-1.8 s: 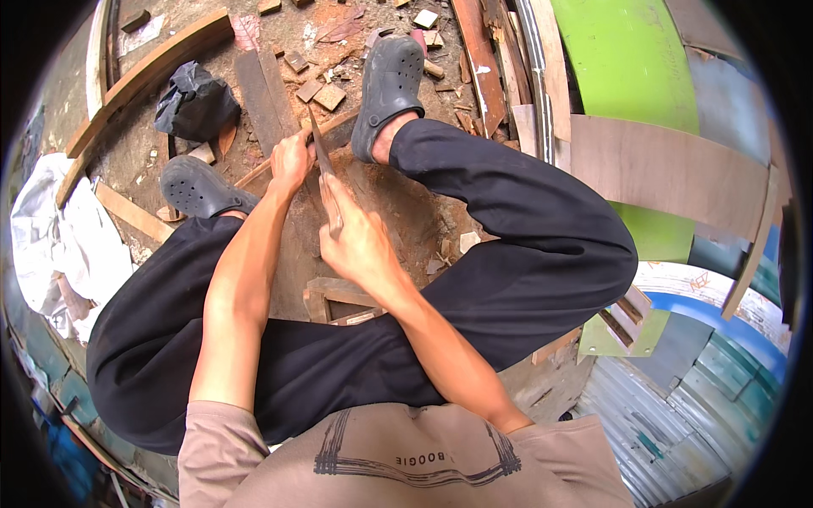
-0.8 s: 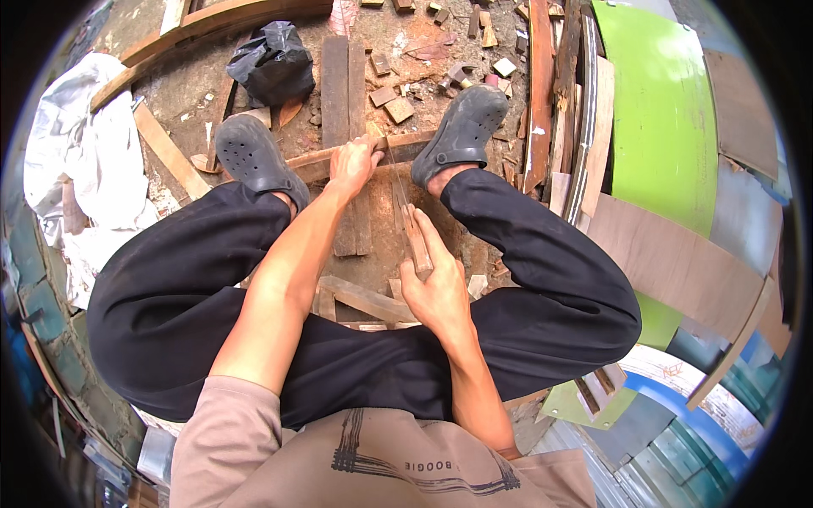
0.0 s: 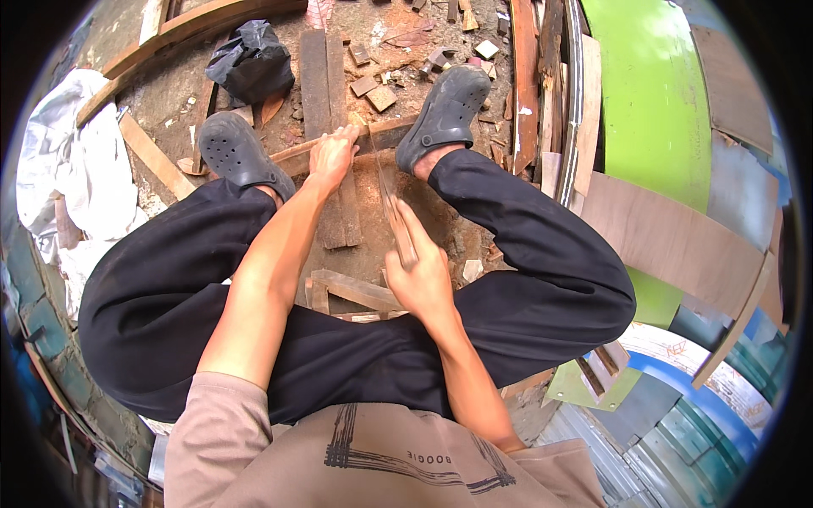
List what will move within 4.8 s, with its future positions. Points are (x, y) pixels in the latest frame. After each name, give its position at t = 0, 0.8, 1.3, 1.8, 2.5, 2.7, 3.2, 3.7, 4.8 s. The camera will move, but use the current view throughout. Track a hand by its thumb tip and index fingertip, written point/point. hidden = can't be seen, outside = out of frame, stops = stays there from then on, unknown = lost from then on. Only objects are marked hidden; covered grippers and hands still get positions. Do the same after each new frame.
hand saw with wooden handle: (390, 198) (386, 155) (385, 180) (392, 199) (389, 200) (381, 151) (389, 186) (392, 181) (430, 219)
right hand: (395, 249)/(405, 195) (389, 212)/(397, 167) (393, 232)/(398, 184) (397, 244)/(404, 193) (399, 250)/(403, 198) (390, 212)/(398, 166) (397, 238)/(403, 187) (404, 238)/(410, 184) (442, 292)/(460, 240)

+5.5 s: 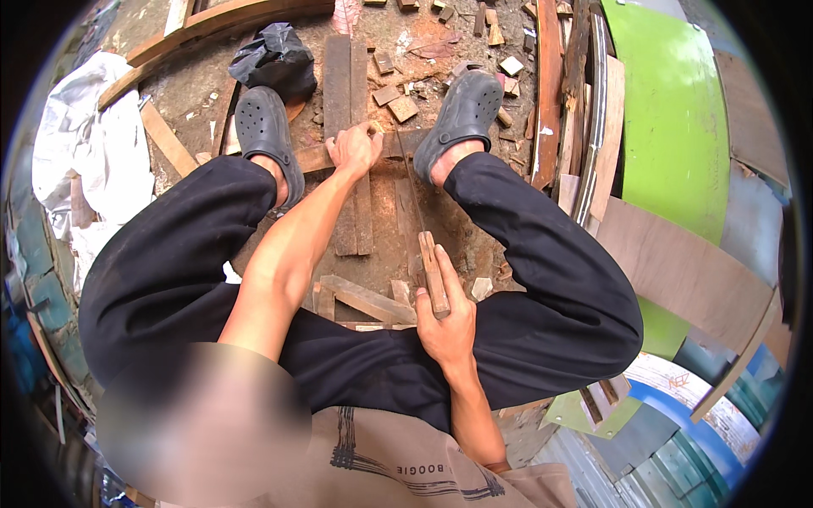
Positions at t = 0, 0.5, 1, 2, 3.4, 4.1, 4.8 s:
hand saw with wooden handle: (422, 227) (412, 226) (409, 231) (399, 222) (400, 213) (405, 223) (412, 214)
left hand: (379, 137)/(371, 134) (380, 145)/(365, 127) (382, 142)/(374, 130) (380, 140)/(361, 117) (377, 161)/(371, 129) (362, 182)/(377, 140) (372, 183)/(380, 136)
right hand: (424, 289)/(442, 244) (418, 291)/(435, 244) (411, 296)/(430, 248) (394, 272)/(414, 220) (408, 274)/(419, 221) (406, 281)/(416, 230) (418, 280)/(438, 237)

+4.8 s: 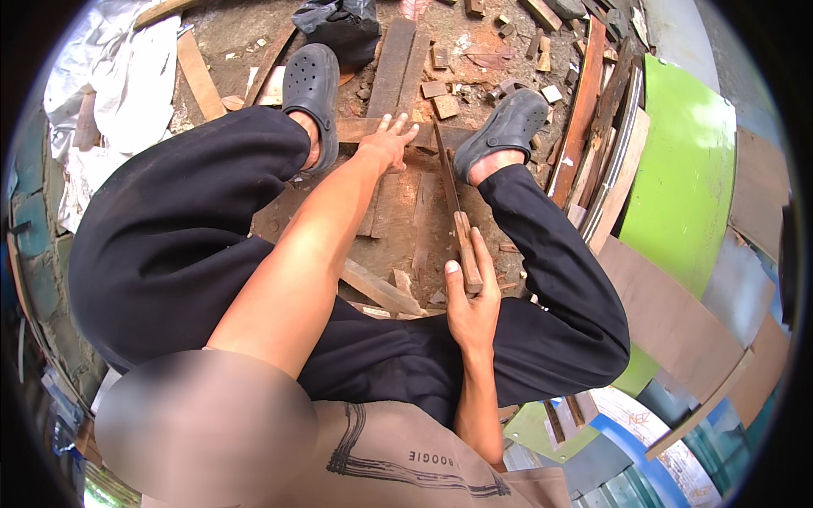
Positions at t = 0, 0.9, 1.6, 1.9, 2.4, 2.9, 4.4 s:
hand saw with wooden handle: (456, 207) (450, 215) (449, 210) (446, 195) (444, 211) (446, 167) (448, 152)
right hand: (450, 271)/(474, 234) (445, 264)/(463, 219) (441, 257)/(460, 217) (438, 243)/(456, 203) (437, 261)/(455, 221) (440, 223)/(456, 187) (441, 218)/(456, 183)

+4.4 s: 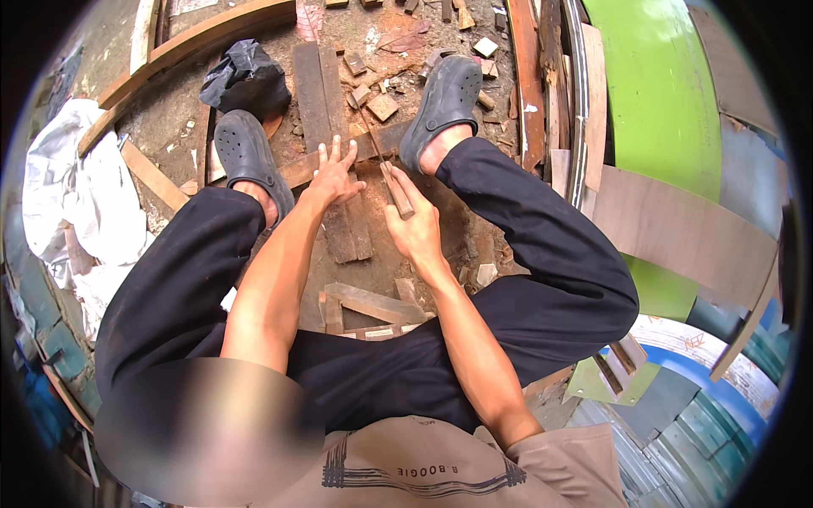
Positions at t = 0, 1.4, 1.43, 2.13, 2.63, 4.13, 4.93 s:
hand saw with wooden handle: (382, 160) (401, 214) (399, 213) (397, 223) (396, 214) (376, 164) (393, 183)
right hand: (400, 227)/(403, 187) (411, 260)/(413, 217) (411, 261)/(412, 217) (416, 282)/(417, 239) (412, 271)/(411, 228) (379, 210)/(388, 170) (407, 238)/(420, 195)

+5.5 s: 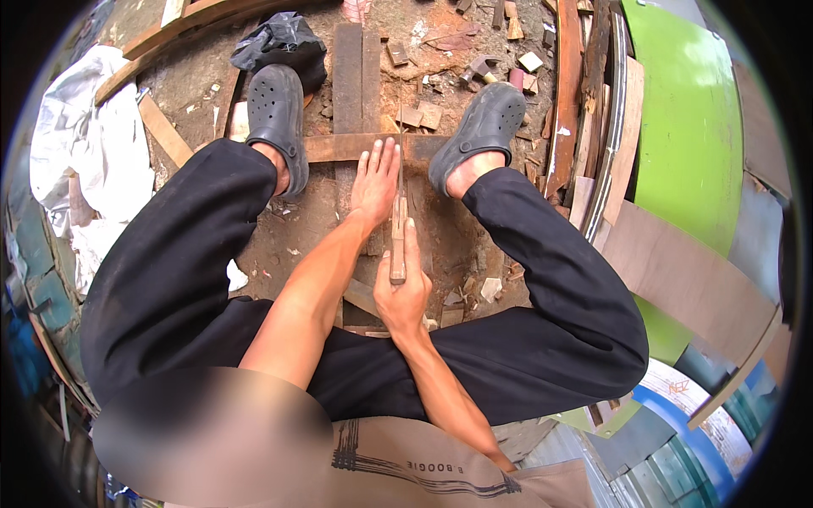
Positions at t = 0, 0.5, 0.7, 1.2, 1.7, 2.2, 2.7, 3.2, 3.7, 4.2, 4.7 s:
hand saw with wooden handle: (400, 193) (503, 216) (489, 227) (462, 239) (451, 251) (442, 250) (439, 244) (427, 220) (420, 201) (430, 236) (422, 193)
left hand: (398, 190)/(397, 146) (422, 152)/(417, 112) (406, 213)/(417, 183) (421, 187)/(424, 149) (410, 172)/(400, 127) (372, 177)/(382, 140) (372, 181)/(381, 139) (362, 178)/(380, 141) (374, 185)/(380, 139) (366, 190)/(371, 144) (368, 183)/(373, 138)
right hand: (392, 257)/(415, 218) (490, 299)/(525, 260) (478, 305)/(509, 267) (459, 314)/(485, 274) (447, 320)/(474, 280) (439, 321)/(459, 280) (441, 310)/(456, 272) (431, 276)/(444, 236) (419, 261)/(432, 217) (427, 292)/(444, 246) (425, 250)/(434, 208)

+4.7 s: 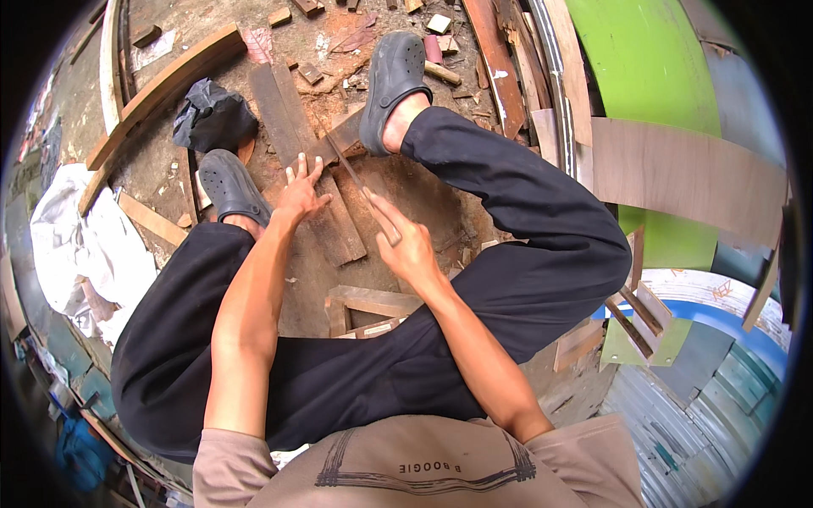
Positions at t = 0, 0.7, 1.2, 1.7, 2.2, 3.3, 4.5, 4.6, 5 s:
hand saw with wooden handle: (362, 189) (368, 200) (353, 166) (345, 162) (338, 162) (350, 160) (385, 230) (380, 212) (373, 204)
right hand: (386, 239)/(379, 198) (389, 251)/(385, 209) (381, 214)/(376, 178) (366, 204)/(359, 167) (356, 200)/(348, 160) (358, 198)/(358, 156) (405, 281)/(402, 236) (399, 262)/(395, 216) (387, 251)/(382, 203)

